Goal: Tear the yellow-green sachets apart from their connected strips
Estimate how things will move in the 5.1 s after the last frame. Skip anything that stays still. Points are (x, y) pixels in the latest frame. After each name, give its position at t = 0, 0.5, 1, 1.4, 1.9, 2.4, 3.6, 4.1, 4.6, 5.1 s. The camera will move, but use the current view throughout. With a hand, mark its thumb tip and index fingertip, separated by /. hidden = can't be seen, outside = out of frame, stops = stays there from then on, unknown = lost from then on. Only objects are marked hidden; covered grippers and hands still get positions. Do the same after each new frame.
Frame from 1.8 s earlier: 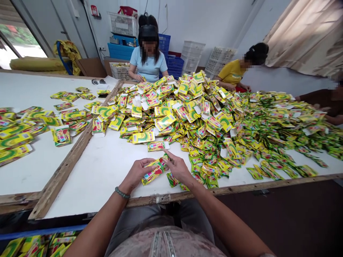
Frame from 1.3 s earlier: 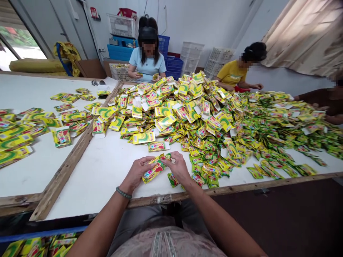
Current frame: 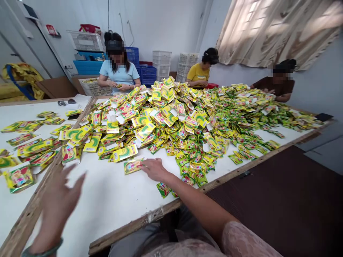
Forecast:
yellow-green carton: (133, 166) (141, 173) (144, 177) (141, 179) (142, 182) (142, 181) (141, 181) (142, 179) (142, 180) (143, 183)
yellow sachet: hidden hidden (168, 156) (158, 161) (155, 168) (156, 169) (151, 170) (152, 168) (152, 169) (154, 170)
green sachet: (163, 189) (163, 189) (163, 189) (163, 189) (163, 189) (163, 189) (164, 176) (166, 166) (170, 173) (159, 171)
left hand: (88, 174)/(81, 166) (144, 183)/(138, 169) (147, 174)/(144, 171) (143, 174)/(142, 171) (144, 176)/(145, 170) (145, 176)/(146, 171) (143, 175)/(143, 170) (143, 175)/(143, 170) (143, 176)/(143, 171) (144, 177)/(146, 172)
right hand: (141, 166)/(140, 164) (164, 160)/(160, 162) (173, 164)/(166, 158) (161, 160)/(163, 158) (157, 168)/(160, 167) (158, 173)/(160, 171) (165, 173)/(163, 173) (165, 168)/(164, 167) (170, 173)/(168, 173) (154, 170)/(156, 162)

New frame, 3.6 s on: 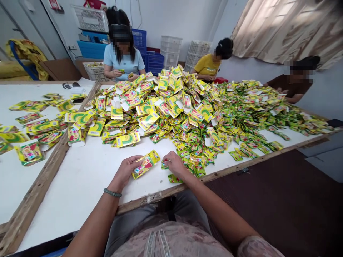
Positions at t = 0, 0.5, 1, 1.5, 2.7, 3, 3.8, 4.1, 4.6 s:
yellow-green carton: (143, 166) (143, 165) (143, 166) (146, 168) (140, 164) (139, 165) (7, 190) stops
green sachet: (165, 164) (168, 156) (171, 162) (161, 158) (153, 156) hidden hidden hidden hidden
left hand: (146, 160)/(146, 157) (146, 160)/(146, 157) (146, 161)/(146, 157) (147, 162)/(148, 158) (147, 159)/(147, 155) (146, 158)/(146, 155) (88, 156)/(85, 153) (157, 153)/(155, 155) (161, 154)/(158, 154)
right hand: (167, 161)/(164, 161) (167, 157)/(166, 156) (171, 162)/(170, 162) (157, 157)/(160, 150) (155, 155)/(156, 149) (147, 158)/(148, 149) (157, 157)/(153, 153) (163, 146)/(160, 152) (160, 150)/(159, 151)

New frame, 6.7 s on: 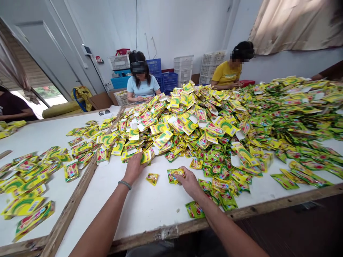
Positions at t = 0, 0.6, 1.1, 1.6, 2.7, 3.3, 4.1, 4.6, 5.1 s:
yellow-green carton: (143, 157) (155, 180) (162, 180) (159, 176) (75, 182) stops
small yellow sachet: (152, 178) (152, 178) (152, 178) (152, 178) (152, 178) (159, 167) hidden hidden hidden
bunch of yellow-green sachets: (175, 176) (164, 163) (167, 162) (162, 164) hidden hidden hidden hidden hidden
small yellow sachet: hidden hidden hidden hidden hidden (173, 170) (184, 188) stops
bunch of yellow-green sachets: hidden hidden hidden hidden hidden hidden (177, 153) (164, 167) (163, 167)
left hand: (146, 162)/(144, 152) (162, 178)/(160, 173) (167, 179)/(163, 177) (165, 174)/(161, 172) (116, 163)/(105, 161) (160, 168)/(154, 166) (168, 158)/(163, 157) (164, 167)/(162, 165) (164, 168)/(161, 164)
right hand: (175, 173)/(177, 173) (163, 160)/(162, 157) (165, 167)/(164, 164) (163, 162)/(160, 163) (176, 151)/(170, 149) (170, 158)/(170, 160) (175, 154)/(177, 149) (166, 164)/(168, 162) (163, 166)/(161, 163)

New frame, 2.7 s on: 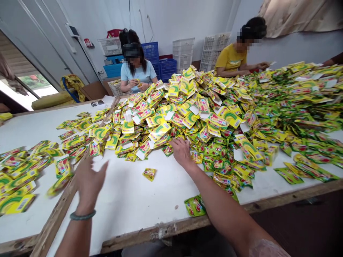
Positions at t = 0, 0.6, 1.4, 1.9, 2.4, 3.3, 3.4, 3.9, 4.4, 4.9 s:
yellow-green carton: hidden (162, 146) (162, 146) (162, 146) (162, 146) (155, 167) (161, 171) (155, 170) (159, 173) (160, 175)
small yellow sachet: (150, 173) (154, 166) hidden hidden hidden hidden hidden hidden hidden hidden
small yellow sachet: hidden (172, 166) (183, 185) stops
bunch of yellow-green sachets: hidden hidden (176, 148) (162, 163) (161, 163) (168, 151) (169, 151) (161, 159) (165, 155) (164, 159)
left hand: (108, 160)/(96, 158) (158, 164)/(151, 162) (167, 153)/(161, 152) (161, 164)/(159, 161) (161, 165)/(158, 160) (155, 163)/(148, 160) (161, 171)/(154, 162) (156, 163)/(155, 157) (162, 171)/(161, 167) (164, 173)/(162, 167)
right hand: (174, 146)/(168, 143) (168, 153)/(168, 155) (174, 149)/(176, 143) (163, 160)/(165, 158) (160, 163)/(158, 159) (166, 152)/(164, 148) (167, 150)/(166, 147) (159, 162)/(156, 158) (165, 152)/(164, 149) (163, 162)/(161, 158)

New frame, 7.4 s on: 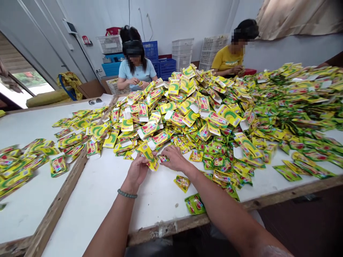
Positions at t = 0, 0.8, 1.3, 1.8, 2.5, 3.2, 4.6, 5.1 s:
yellow-green carton: (148, 156) (155, 174) (149, 162) (156, 172) (163, 174) (157, 181) (155, 185) (157, 187)
green sachet: (163, 158) (168, 156) (171, 150) (171, 153) (167, 158) (163, 164) hidden hidden
left hand: (149, 159)/(151, 149) (152, 165)/(149, 158) (156, 165)/(155, 158) (158, 164)/(157, 162) (165, 168)/(163, 165) (163, 164)/(165, 161) (164, 175)/(166, 170) (165, 178)/(166, 175)
right hand: (163, 162)/(161, 157) (168, 159)/(168, 155) (170, 152)/(169, 150) (170, 155)/(170, 156) unknown

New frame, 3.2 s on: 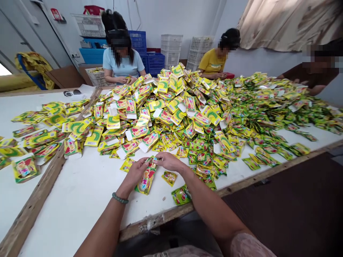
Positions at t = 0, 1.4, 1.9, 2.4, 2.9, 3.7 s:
left hand: (152, 161)/(153, 158) (153, 172)/(154, 167) (154, 175)/(155, 171) (155, 176)/(152, 159) (157, 183)/(155, 176) (155, 181)/(157, 174)
right hand: (153, 163)/(158, 166) (158, 161)/(155, 162) (154, 163)/(149, 165) (155, 167)/(154, 161) (156, 166)/(157, 154) (159, 163)/(156, 154)

